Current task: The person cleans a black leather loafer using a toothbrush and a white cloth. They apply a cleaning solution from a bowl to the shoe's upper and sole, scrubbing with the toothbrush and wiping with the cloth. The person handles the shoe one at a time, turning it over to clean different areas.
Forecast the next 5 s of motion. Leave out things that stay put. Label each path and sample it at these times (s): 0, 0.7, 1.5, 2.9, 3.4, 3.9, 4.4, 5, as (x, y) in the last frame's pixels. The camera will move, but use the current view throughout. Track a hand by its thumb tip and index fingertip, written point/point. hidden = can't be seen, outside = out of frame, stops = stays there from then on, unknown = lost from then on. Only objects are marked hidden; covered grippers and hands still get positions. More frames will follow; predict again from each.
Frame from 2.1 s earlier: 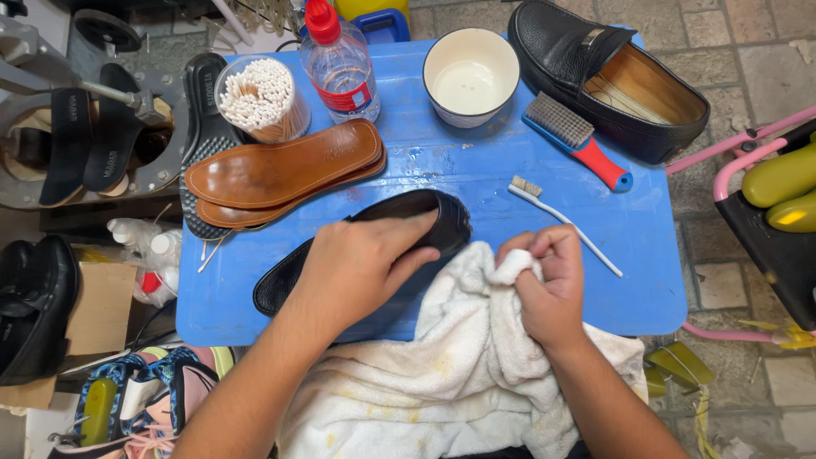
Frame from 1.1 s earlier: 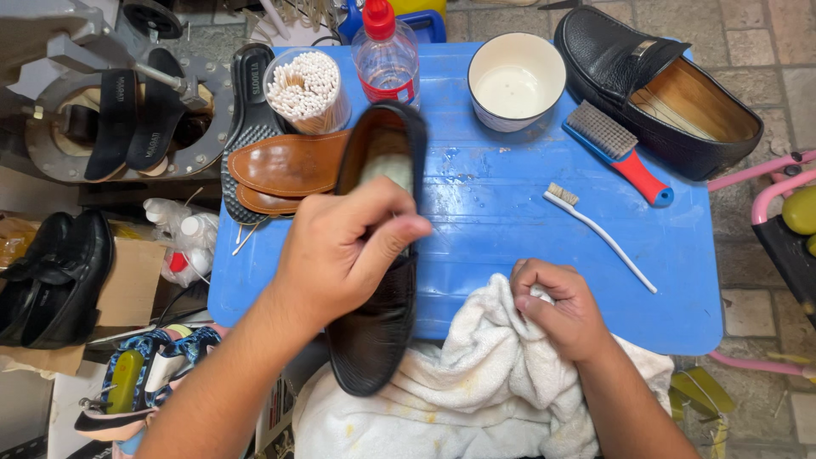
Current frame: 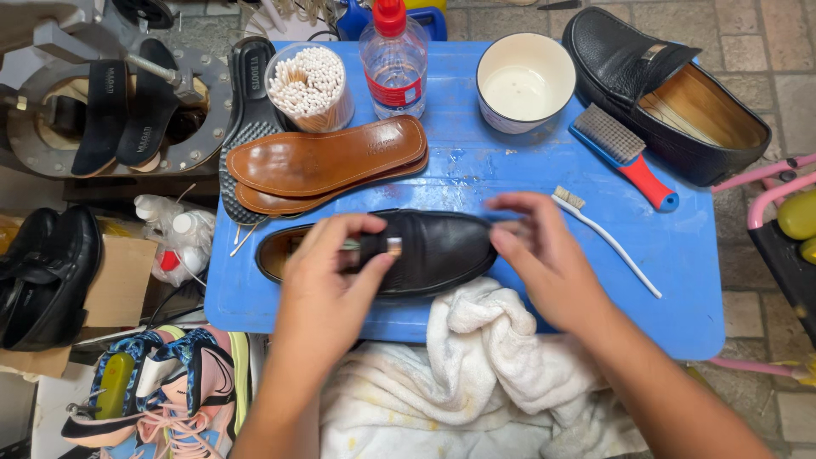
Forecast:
black leather loafer: (380, 254) (294, 270) (300, 253) (411, 235) stops
white cloth: (472, 372) (479, 330) (433, 354) (459, 350) stops
white toothbrush: (609, 238) (609, 238) (609, 238) (585, 100) (550, 82) (578, 84) (497, 245) (516, 233)
left hand: (393, 255)/(378, 223) (301, 271)/(289, 247) (302, 252)/(300, 215) (417, 209)/(434, 211) (416, 208)/(435, 207) (416, 208)/(435, 209) (416, 209)/(435, 207) (408, 206)/(426, 210)
right hand: (499, 238)/(500, 207) (547, 252)/(546, 234) (420, 323)/(409, 287) (606, 110)/(600, 100) (574, 89)/(550, 83) (578, 102)/(564, 84) (499, 264)/(489, 244) (521, 248)/(516, 238)

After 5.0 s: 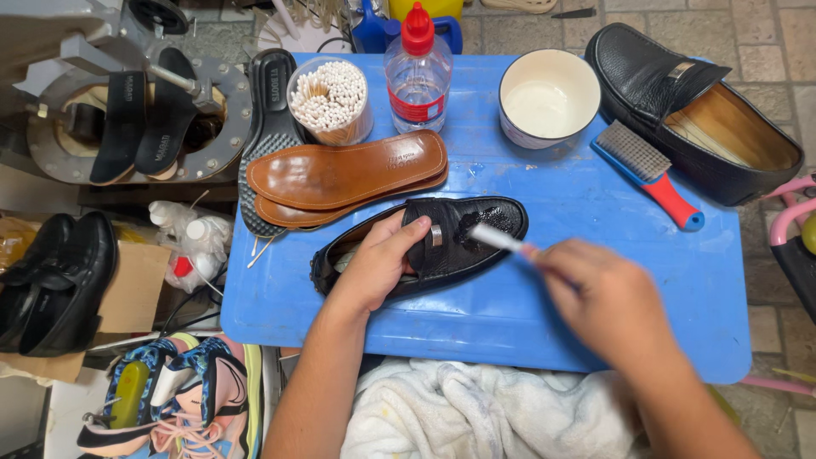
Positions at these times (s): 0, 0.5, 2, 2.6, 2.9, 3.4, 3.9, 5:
white toothbrush: (535, 254) (506, 246) (527, 250) (502, 236) (505, 229) (504, 246) (481, 262) (514, 271)
right hand: (538, 268)/(534, 257) (543, 268)/(498, 254) (534, 276)/(516, 249) (502, 253)/(500, 239) (506, 246)/(501, 229) (507, 259)/(503, 244) (482, 287)/(476, 260) (507, 289)/(513, 259)

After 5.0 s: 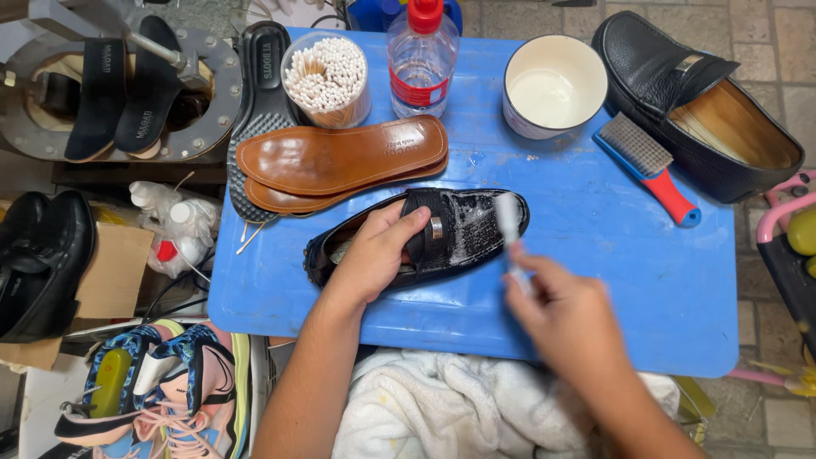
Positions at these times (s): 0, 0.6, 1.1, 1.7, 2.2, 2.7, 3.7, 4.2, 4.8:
white toothbrush: (518, 265) (497, 287) (482, 301) (481, 301) (503, 289) (485, 282) (502, 255) (537, 247) (491, 269)
left hand: (423, 211)/(442, 216) (423, 209)/(444, 211) (421, 210)/(438, 209) (428, 203)/(448, 204) (409, 301)/(397, 262) (396, 287)/(389, 258) (430, 214)/(404, 155) stops
right hand: (509, 283)/(515, 253) (492, 294)/(491, 268) (487, 304)/(482, 298) (480, 308)/(480, 300) (498, 299)/(495, 276) (484, 283)/(476, 273) (496, 241)/(486, 235) (531, 234)/(523, 232) (488, 262)/(477, 250)

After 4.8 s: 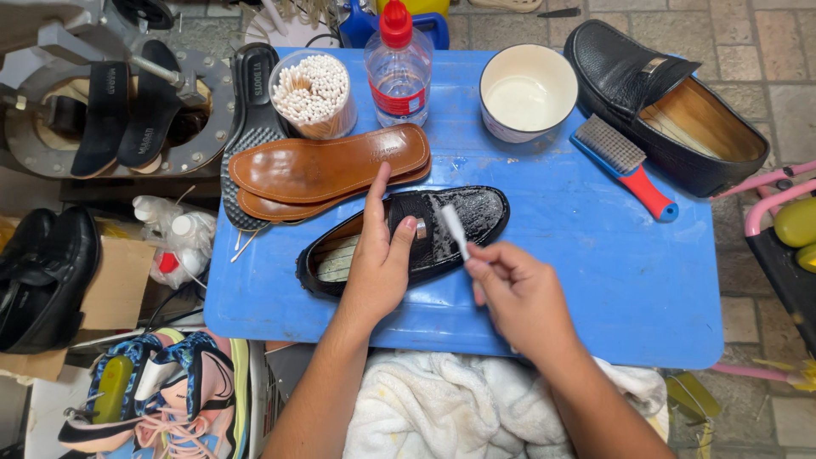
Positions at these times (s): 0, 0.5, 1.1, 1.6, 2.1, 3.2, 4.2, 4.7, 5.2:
white cloth: (474, 409) (474, 409) (474, 409) (474, 409) (474, 409) (474, 409) (483, 385) (523, 340) (522, 340)
white toothbrush: (476, 272) (457, 259) (451, 252) (454, 252) (493, 262) (590, 228) (592, 250) stops
right hand: (472, 264)/(462, 253) (454, 241)/(447, 237) (449, 234)/(441, 231) (450, 235)/(443, 232) (493, 254)/(485, 249) (579, 228)/(588, 211) (510, 363)/(505, 364) (611, 226)/(580, 234) (541, 227)/(544, 226)

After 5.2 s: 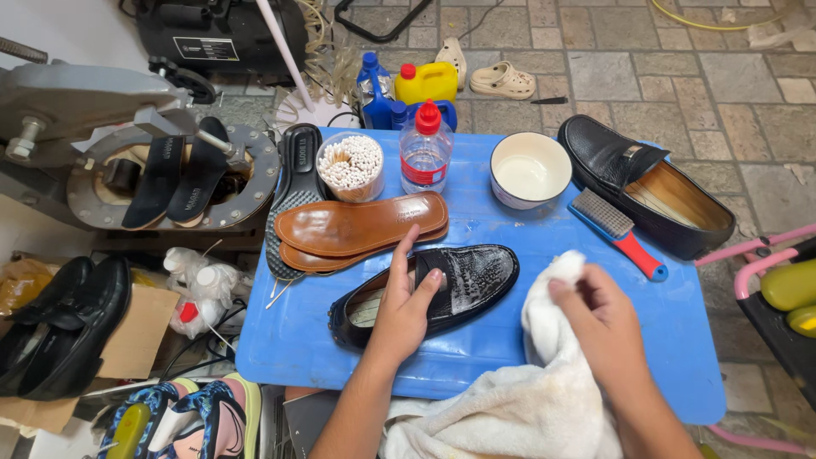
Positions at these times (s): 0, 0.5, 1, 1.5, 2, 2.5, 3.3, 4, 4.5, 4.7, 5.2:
white cloth: (535, 395) (516, 374) (527, 381) (515, 389) (508, 400) (510, 409) (513, 412) (510, 398) stops
left hand: (438, 275)/(418, 229) (436, 275)/(427, 253) (436, 275)/(427, 243) (434, 274)/(428, 240) (432, 271)/(424, 238) (426, 268)/(418, 237) (429, 265)/(424, 238) stops
right hand: (550, 288)/(552, 286) (466, 287)/(457, 239) (469, 307)/(450, 270) (488, 303)/(478, 262) (469, 305)/(469, 283) (463, 334)/(449, 306) (459, 338)/(453, 329) (483, 282)/(481, 271) (482, 272)/(480, 263) (464, 261)/(460, 255) (476, 271)/(472, 265)

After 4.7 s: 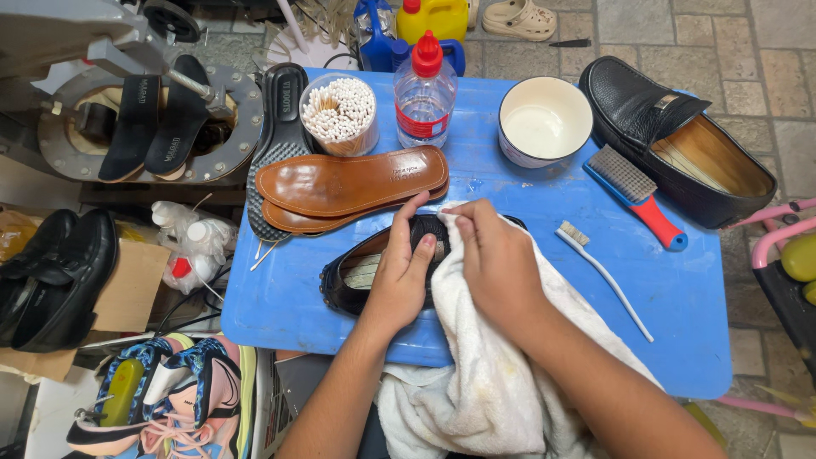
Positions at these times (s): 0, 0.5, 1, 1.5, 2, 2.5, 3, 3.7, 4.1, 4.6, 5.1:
white cloth: (504, 363) (509, 366) (508, 375) (518, 381) (516, 408) (535, 417) (506, 423) (430, 422) (448, 421) (484, 417) (484, 417)
white toothbrush: (608, 278) (608, 278) (608, 278) (608, 278) (608, 278) (608, 278) (608, 278) (608, 278) (608, 278) (611, 242) (563, 130)
left hand: (431, 238)/(424, 195) (434, 239)/(425, 194) (434, 239)/(425, 197) (434, 239)/(433, 204) (431, 250)/(429, 215) (419, 334)/(416, 323) outside/(432, 432) (328, 452)/(348, 397) (410, 405)/(403, 382) (425, 244)/(407, 239) (421, 252)/(414, 246)
right hand: (463, 224)/(459, 217) (476, 235)/(471, 228) (477, 294)/(472, 284) (516, 297)/(511, 289) (480, 417)/(478, 404) (485, 456)/(469, 437) (609, 451)/(613, 447) (533, 409)/(504, 368) (528, 413)/(513, 400) (594, 239)/(603, 234) (576, 128)/(559, 124)

